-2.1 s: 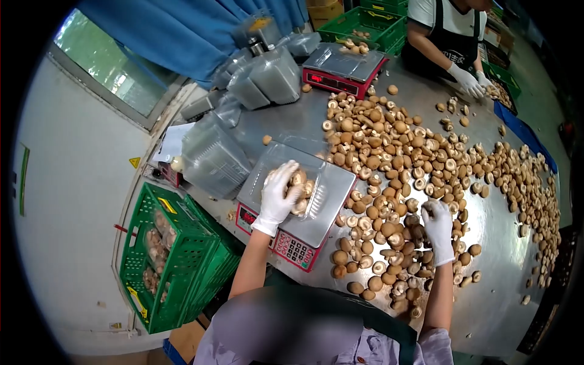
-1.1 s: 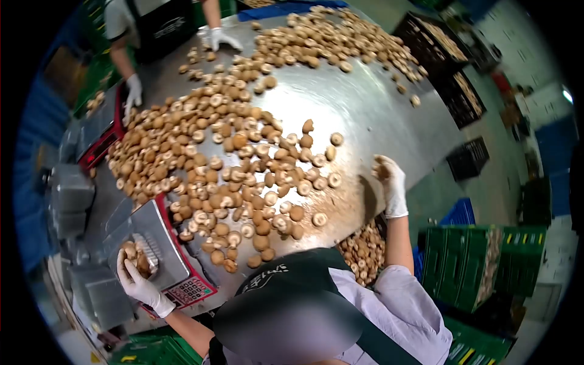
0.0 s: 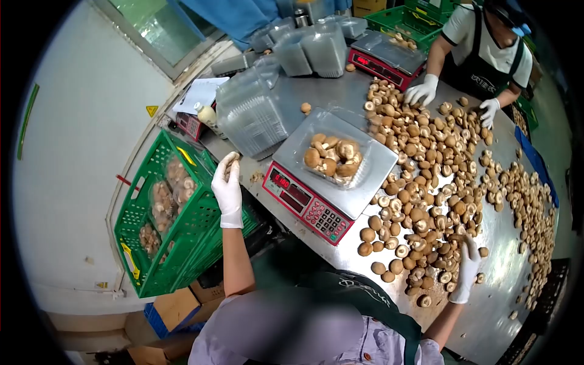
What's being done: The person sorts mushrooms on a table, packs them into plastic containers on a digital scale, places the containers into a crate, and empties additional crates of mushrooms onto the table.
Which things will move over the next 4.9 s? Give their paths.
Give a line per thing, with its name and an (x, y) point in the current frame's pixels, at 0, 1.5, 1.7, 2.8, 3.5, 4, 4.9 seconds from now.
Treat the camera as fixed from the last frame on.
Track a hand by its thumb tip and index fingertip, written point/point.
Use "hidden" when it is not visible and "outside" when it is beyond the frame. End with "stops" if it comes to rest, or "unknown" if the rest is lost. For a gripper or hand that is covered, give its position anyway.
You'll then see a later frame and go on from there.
clear plastic clamshell of mushrooms: (334, 158) (329, 154) (327, 149) (328, 185) (282, 159) (134, 216) hidden
brown mushroom: (231, 165) hidden (305, 107) (305, 107) hidden hidden hidden
left hand: (235, 163)/(233, 153) (308, 92)/(319, 93) (290, 101)/(309, 106) (304, 168)/(297, 146) (249, 161)/(269, 150) (116, 215)/(121, 215) (244, 118)/(246, 109)
right hand: (463, 244)/(466, 234) (339, 144)/(339, 135) (382, 156)/(381, 155) (368, 182)/(366, 176) (304, 202)/(305, 193) (306, 194)/(306, 193) (340, 219)/(342, 217)

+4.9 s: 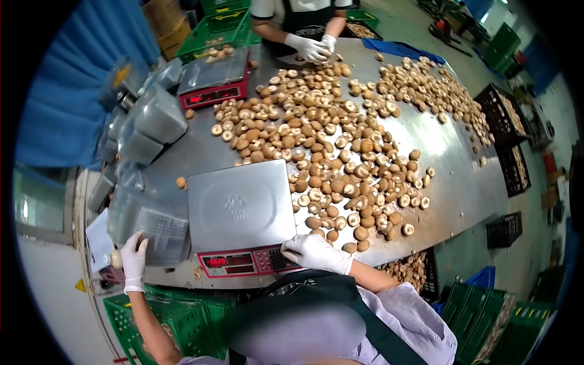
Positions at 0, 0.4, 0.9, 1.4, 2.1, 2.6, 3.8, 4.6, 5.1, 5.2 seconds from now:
empty clear plastic clamshell: hidden (143, 217) (122, 202) (221, 206) stops
heap of brown mushrooms: (365, 196) (365, 196) (365, 196) (365, 196) (374, 190) (367, 185) (374, 208) (371, 222) (368, 214) (368, 214)
left hand: (144, 242)/(140, 233) (133, 235)/(134, 235) (119, 222)/(116, 214) (235, 233)/(234, 222) (335, 208)/(312, 199) (343, 161)/(336, 153) (368, 226)/(356, 198) (358, 246)/(356, 225) (326, 239)/(309, 229) (325, 234)/(302, 225)
right hand: (285, 254)/(285, 250) (306, 248)/(307, 246) (331, 244)/(332, 241) (410, 203)/(408, 200) (422, 152)/(420, 146) (370, 140)/(358, 138) (385, 177)/(386, 164) (387, 211)/(385, 192) (410, 153)/(406, 147) (399, 141)/(393, 137)

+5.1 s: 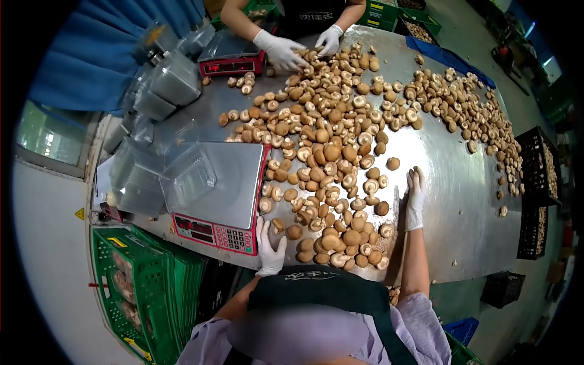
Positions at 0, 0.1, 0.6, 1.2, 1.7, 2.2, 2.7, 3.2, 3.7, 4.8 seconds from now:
heap of brown mushrooms: (339, 228) (339, 228) (344, 201) (364, 242) (377, 274) (382, 301) stops
left hand: (285, 238)/(268, 222) (288, 231)/(267, 215) (320, 187)/(305, 164) (367, 222)/(371, 202) (396, 278)/(404, 263) (390, 302)/(401, 295) (307, 269)/(308, 237) (357, 281)/(370, 252) (347, 275)/(356, 238) (357, 241)/(361, 235)
right hand: (415, 174)/(415, 166) (405, 157)/(402, 151) (360, 142)/(350, 139) (389, 206)/(379, 198) (414, 264)/(409, 255) (416, 324)/(418, 317) (434, 304)/(436, 297) (432, 223)/(438, 217) (358, 229)/(352, 220) (402, 270)/(411, 259)

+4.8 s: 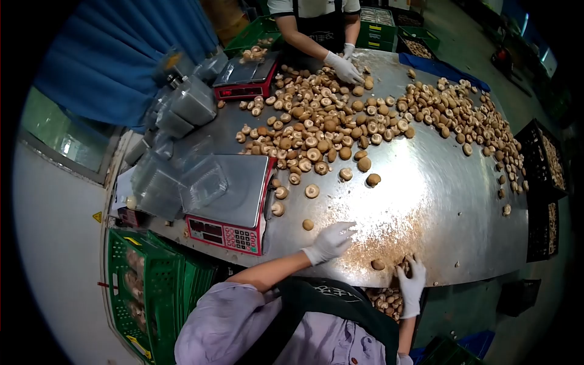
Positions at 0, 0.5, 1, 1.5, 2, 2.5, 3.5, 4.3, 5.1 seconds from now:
left hand: (351, 238)/(355, 232) (323, 232)/(320, 217) (322, 232)/(321, 219) (320, 231)/(320, 220) (320, 232)/(320, 220) (322, 230)/(323, 220) (323, 231)/(325, 220) (378, 283)/(382, 265) (372, 275)/(379, 262)
right hand: (399, 268)/(408, 258) (375, 287)/(380, 282) (383, 258)/(392, 252) (387, 301)/(390, 302) (345, 301)/(346, 298) (308, 307)/(312, 303) (287, 323)/(296, 318) outside outside

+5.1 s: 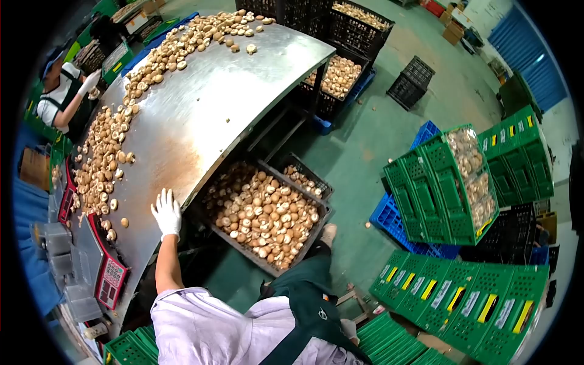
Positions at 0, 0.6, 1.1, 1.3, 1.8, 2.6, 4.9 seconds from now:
black crate full of mushrooms: (334, 78) (334, 78) (334, 78) (334, 78) (334, 78) (332, 73) (382, 29)
left hand: (175, 203)/(169, 190) (192, 184)/(181, 175) (327, 155)/(317, 148) (340, 149)/(331, 147) (338, 109)/(332, 111) (328, 95)/(325, 100) (370, 7)/(366, 14)
right hand: (339, 323)/(339, 320) (401, 209)/(398, 210) (408, 165)/(407, 168) (402, 129)/(401, 132) (378, 93)/(378, 96) (357, 79)/(358, 82) (425, 29)/(426, 33)

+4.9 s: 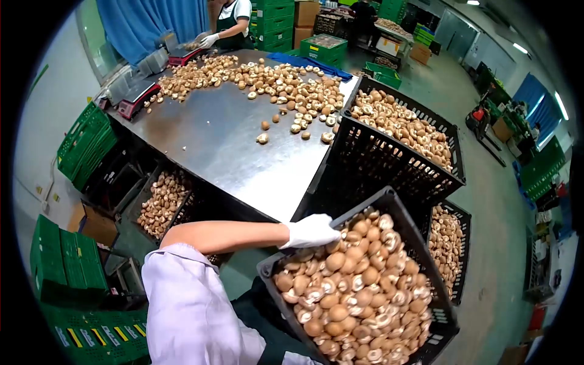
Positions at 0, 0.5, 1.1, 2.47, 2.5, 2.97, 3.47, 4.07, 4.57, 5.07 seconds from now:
black crate full of mushrooms: (358, 287) (246, 261) (167, 174) (140, 119) (137, 119) (149, 121) (138, 117) (121, 90) (128, 80) (131, 81)
left hand: (338, 235)/(324, 236) (188, 208)/(194, 207) (120, 163)/(125, 180) (118, 115)/(128, 120) (114, 119)/(123, 123) (84, 182)/(88, 184) (97, 146)/(99, 148) (116, 111)/(120, 106) (124, 99)/(131, 91) (132, 103)/(135, 97)
right hand: (421, 363)/outside (396, 346)/(400, 342) (279, 165)/(276, 173) (140, 122)/(143, 124) (143, 121)/(146, 124) (165, 116)/(173, 118) (166, 119)/(173, 119) (157, 202)/(154, 204) (164, 190)/(159, 189) (167, 178)/(162, 177)

